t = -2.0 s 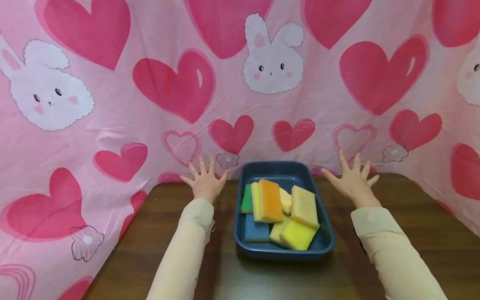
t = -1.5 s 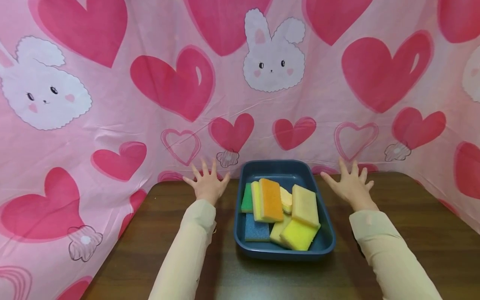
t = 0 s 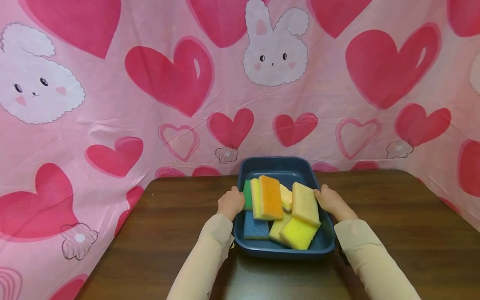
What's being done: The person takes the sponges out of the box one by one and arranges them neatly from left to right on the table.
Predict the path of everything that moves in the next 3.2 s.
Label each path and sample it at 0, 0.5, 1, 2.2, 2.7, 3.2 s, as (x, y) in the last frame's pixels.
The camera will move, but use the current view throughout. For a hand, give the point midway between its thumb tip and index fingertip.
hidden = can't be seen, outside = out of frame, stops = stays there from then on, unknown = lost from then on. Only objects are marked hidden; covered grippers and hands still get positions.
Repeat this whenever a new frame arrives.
dark blue plastic tray: (281, 208) (282, 207) (282, 208) (282, 210) (282, 216) (282, 220)
pale beige-yellow sponge: (305, 203) (305, 203) (305, 203) (306, 206) (307, 210) (308, 215)
bright yellow sponge: (299, 233) (299, 233) (299, 233) (300, 237) (301, 243) (302, 248)
left hand: (239, 195) (238, 195) (238, 196) (238, 198) (237, 202) (236, 207)
right hand: (321, 192) (322, 193) (322, 194) (323, 196) (324, 200) (325, 204)

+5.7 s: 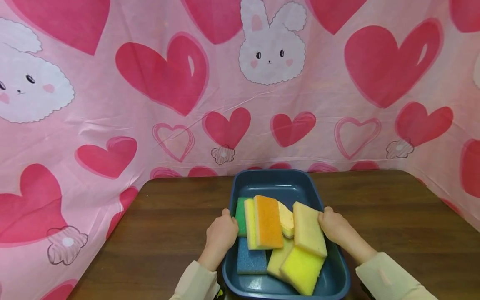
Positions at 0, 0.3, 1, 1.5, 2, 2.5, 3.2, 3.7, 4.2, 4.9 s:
pale beige-yellow sponge: (309, 229) (309, 229) (309, 229) (309, 229) (309, 229) (309, 229) (307, 227) (306, 226) (303, 222) (302, 219)

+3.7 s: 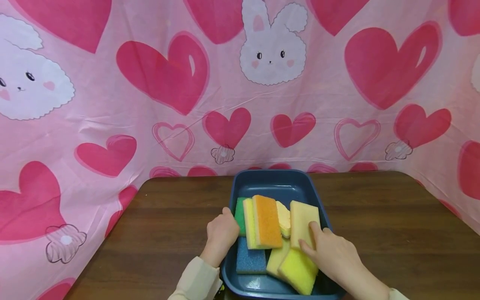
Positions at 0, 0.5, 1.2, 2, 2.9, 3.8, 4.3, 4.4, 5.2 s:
pale beige-yellow sponge: (305, 226) (303, 222) (302, 219) (307, 211) (337, 185) (335, 193) (334, 193) (334, 195) (336, 198)
right hand: (306, 238) (307, 234) (310, 228) (321, 211) (352, 189) (351, 199) (351, 203) (352, 204) (354, 208)

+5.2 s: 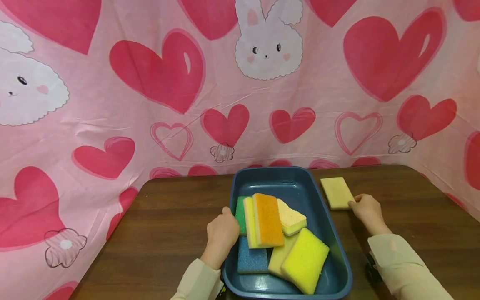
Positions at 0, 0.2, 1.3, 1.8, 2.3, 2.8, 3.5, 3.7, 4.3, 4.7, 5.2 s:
right hand: (357, 203) (357, 205) (359, 208) (362, 200) (348, 202) (323, 214) (303, 234) (304, 235) (310, 236) (309, 240) (305, 243)

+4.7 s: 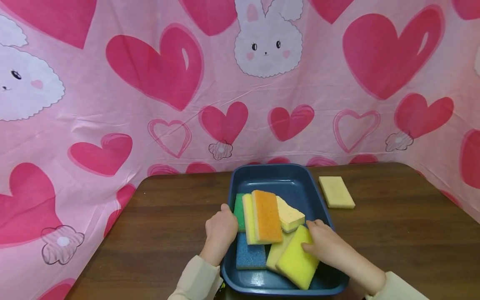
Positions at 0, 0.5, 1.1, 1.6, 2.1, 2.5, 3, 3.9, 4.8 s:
bright yellow sponge: (300, 257) (298, 257) (297, 257) (297, 256) (298, 255) (297, 255) (295, 255) (297, 245) (311, 229)
right hand: (306, 237) (303, 240) (301, 240) (301, 238) (304, 243) (308, 241) (309, 252) (309, 249) (325, 226)

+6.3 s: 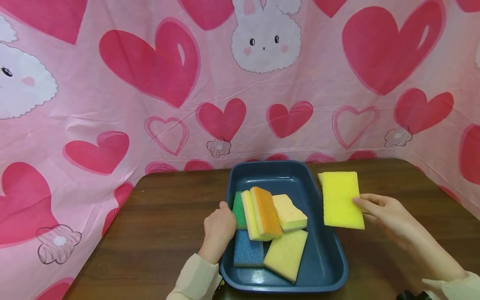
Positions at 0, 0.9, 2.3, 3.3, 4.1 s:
bright yellow sponge: (342, 199) (366, 191) hidden (365, 182) (362, 185)
right hand: (358, 201) (378, 190) unknown

